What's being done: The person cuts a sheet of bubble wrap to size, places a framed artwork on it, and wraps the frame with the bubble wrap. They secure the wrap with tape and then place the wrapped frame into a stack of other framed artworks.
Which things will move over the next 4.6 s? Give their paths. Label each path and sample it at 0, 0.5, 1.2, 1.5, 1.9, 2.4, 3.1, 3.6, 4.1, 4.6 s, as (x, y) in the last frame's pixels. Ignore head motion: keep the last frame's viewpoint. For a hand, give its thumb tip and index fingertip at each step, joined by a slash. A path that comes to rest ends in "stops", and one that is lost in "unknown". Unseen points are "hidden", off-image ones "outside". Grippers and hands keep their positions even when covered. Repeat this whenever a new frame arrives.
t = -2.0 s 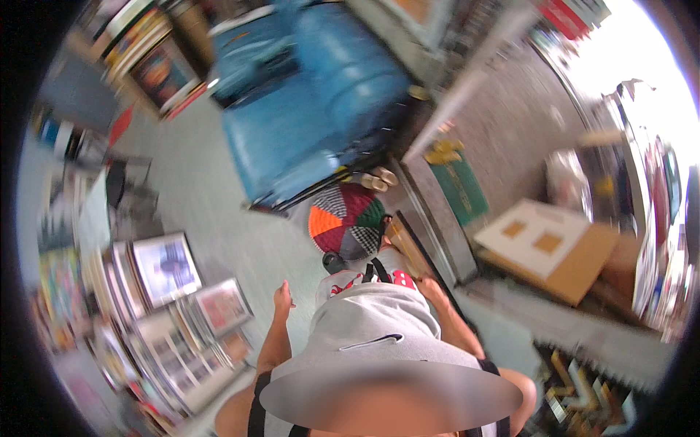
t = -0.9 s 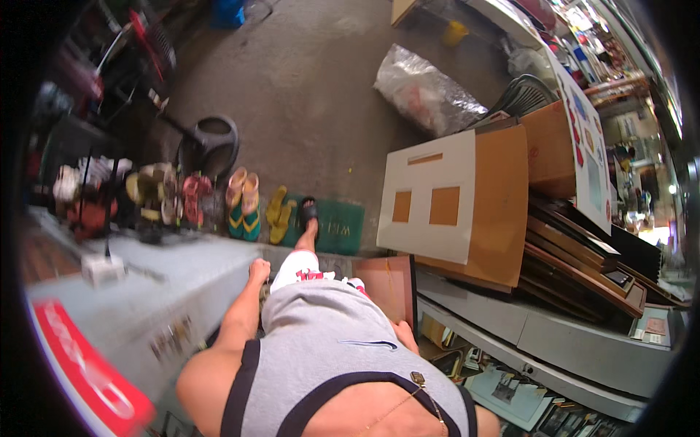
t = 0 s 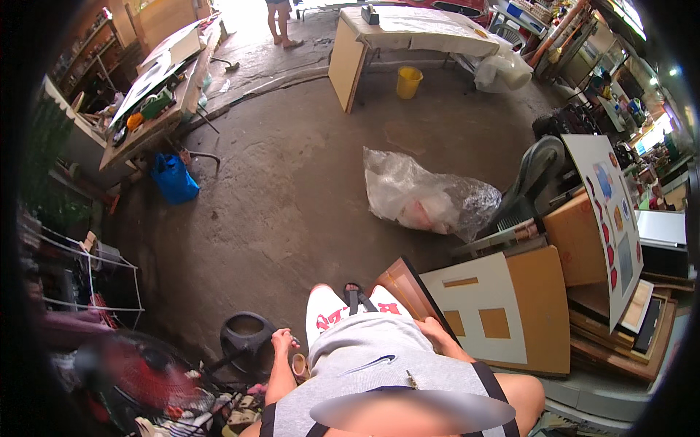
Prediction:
framed artwork with brown backing: (411, 295) (379, 228) (378, 147) (395, 107) (432, 77) (484, 33) outside (418, 29) (414, 37) (414, 39)
left hand: (287, 335)/(291, 333) (259, 228)/(260, 236) (351, 97)/(352, 100) (401, 67)/(391, 66) (407, 80)/(404, 83) (455, 66)/(449, 73) (431, 2)/(429, 5) (383, 17)/(375, 23) (378, 30)/(369, 31) (379, 35)/(371, 35)
right hand: (411, 321)/(420, 330) (374, 247)/(383, 260) (366, 141)/(365, 156) (391, 101)/(389, 114) (440, 73)/(439, 80) (500, 29)/(499, 32) outside (440, 13)/(442, 14) (444, 27)/(448, 30) (446, 30)/(449, 33)

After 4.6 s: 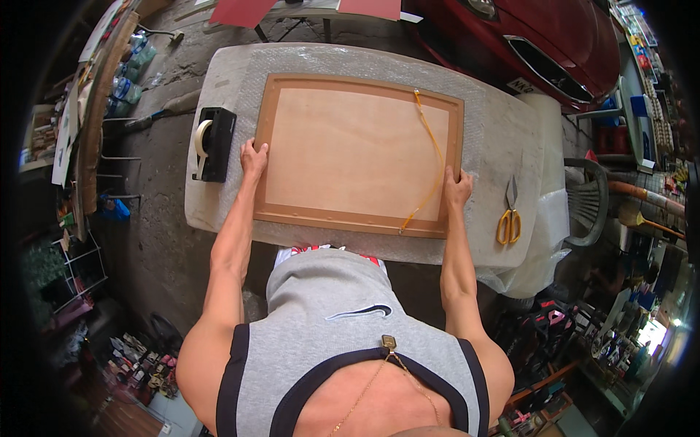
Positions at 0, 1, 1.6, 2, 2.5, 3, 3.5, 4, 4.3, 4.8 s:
framed artwork with brown backing: (359, 153) (354, 146) (353, 147) (354, 144) (353, 140) (355, 135) (353, 138) stops
clear bubble wrap sheet: (363, 61) (363, 61) (363, 61) (363, 61) (363, 61) (363, 61) (363, 61) (363, 61) (341, 235) (335, 234)
left hand: (266, 145)/(254, 139) (260, 142)/(258, 129) (256, 214)/(245, 187) (253, 207)/(246, 185) (254, 198)/(249, 180) (255, 164)/(256, 149) (256, 167)/(256, 148) (246, 168)/(238, 160) (224, 170)/(197, 171) (213, 170)/(189, 165)
right hand: (448, 168)/(457, 169) (446, 170)/(455, 162) (432, 239)/(448, 221) (435, 234)/(447, 218) (441, 215)/(450, 208) (444, 170)/(449, 164) (449, 172)/(455, 167) (452, 182)/(460, 175) (459, 221)/(475, 218) (461, 230)/(473, 230)

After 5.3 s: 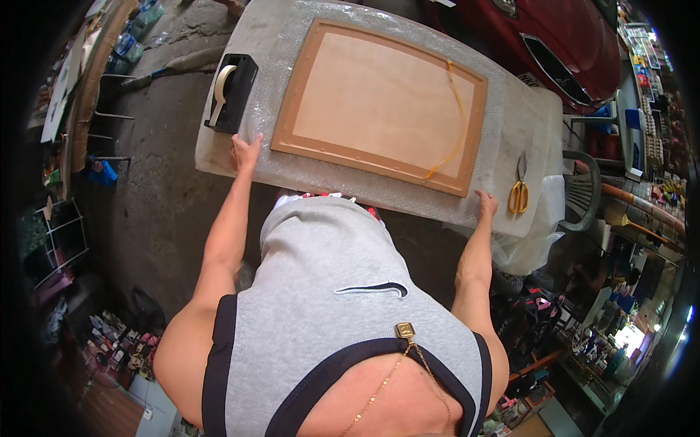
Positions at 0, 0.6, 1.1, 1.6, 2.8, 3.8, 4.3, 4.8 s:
clear bubble wrap sheet: (363, 188) (364, 184) (371, 186) (374, 184) (368, 180) (347, 182) stops
left hand: (260, 136)/(233, 134) (271, 96)/(262, 94) (294, 104)/(290, 106) (295, 106)/(294, 110) (280, 154)/(277, 155) (291, 180)/(288, 169) (274, 166)/(269, 165) (274, 160)/(272, 169)
right hand: (477, 191)/(481, 195) (487, 160)/(491, 162) (462, 143)/(463, 143) (461, 139)/(461, 142) (308, 163)/(303, 140) (299, 156)/(302, 150) stops

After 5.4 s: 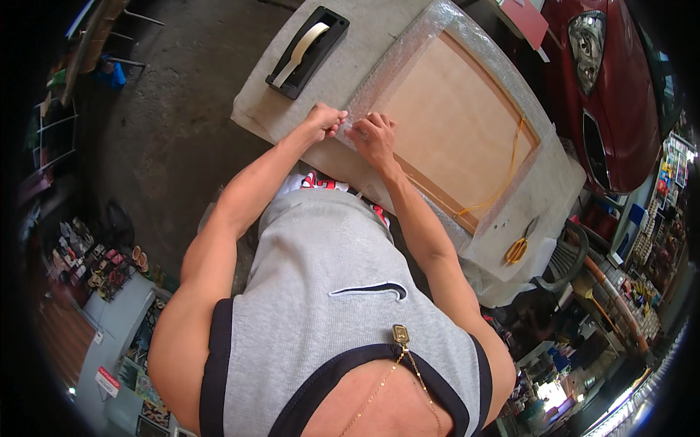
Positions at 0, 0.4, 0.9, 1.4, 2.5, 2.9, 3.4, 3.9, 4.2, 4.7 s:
clear bubble wrap sheet: (413, 192) (416, 194) (411, 192) (401, 182) (386, 160) (381, 158) (377, 155) (417, 191) (385, 160) (392, 169)
left hand: (346, 112)/(342, 121) (344, 123)/(340, 120) (343, 116)/(336, 121) (347, 113)/(341, 118) (348, 114)/(342, 117) (340, 117)/(340, 116) (343, 110)/(339, 108) (347, 109)/(338, 102) (339, 114)/(335, 109) (321, 101)/(315, 94)
right hand: (349, 135)/(357, 131) (350, 130)/(357, 128) (327, 107)/(335, 99) (284, 85)/(301, 84) (350, 125)/(350, 119) (349, 122)/(347, 116) (348, 120)/(350, 93) (348, 117)/(353, 96) (401, 133)/(411, 123) (474, 196)/(498, 197)

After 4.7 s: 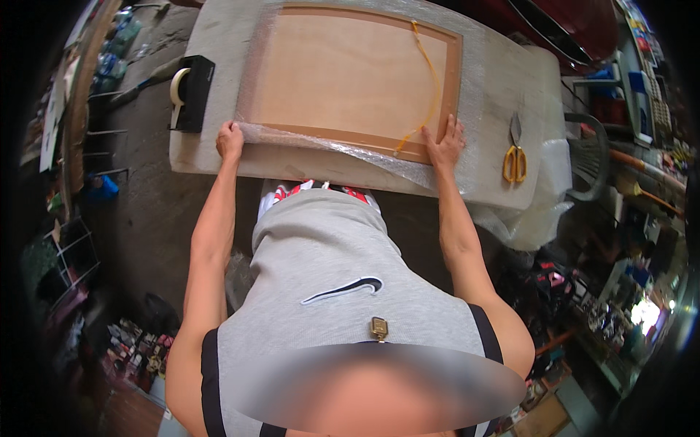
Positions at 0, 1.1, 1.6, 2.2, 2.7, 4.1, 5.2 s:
clear bubble wrap sheet: (334, 149) (333, 149) (339, 150) (320, 147) (342, 146) (325, 141) (315, 140)
short piece of masking tape: hidden hidden hidden (212, 127) (220, 124) (245, 131) hidden
left hand: (235, 123)/(231, 122) (209, 120)/(239, 123) (219, 121)/(249, 122) (219, 126)/(245, 121) (224, 123)/(248, 120) (245, 131)/(250, 132) (252, 135)/(261, 131)
right hand: (424, 129)/(453, 116) (439, 126)/(455, 119) (218, 108)/(222, 102) (219, 127)/(242, 116) (221, 132)/(224, 129) (253, 136)/(255, 128) (251, 139)/(243, 131)

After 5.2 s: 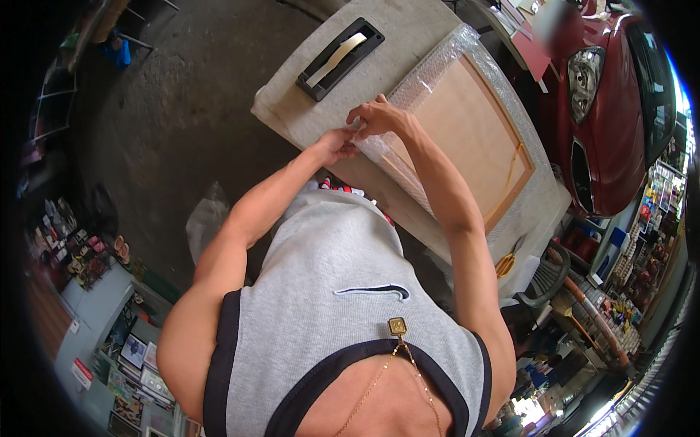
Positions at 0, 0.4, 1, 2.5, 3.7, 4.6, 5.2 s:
clear bubble wrap sheet: (399, 175) (375, 157) (406, 188) (414, 202) (428, 221) (411, 193) (416, 192)
black tape dispenser: (340, 59) (340, 59) (338, 46) (484, 166) stops
left hand: (353, 133)/(359, 133) (313, 117)/(294, 107) (317, 72)/(291, 47) (449, 238)/(483, 222) (462, 236)/(461, 227) (452, 230)/(463, 229) (470, 230)/(470, 225)
right hand: (359, 143)/(351, 125) (348, 136)/(355, 133) (466, 197)/(465, 197) (480, 243)/(478, 239) (445, 248)/(458, 256) (458, 252)/(462, 246) (475, 238)/(476, 235)

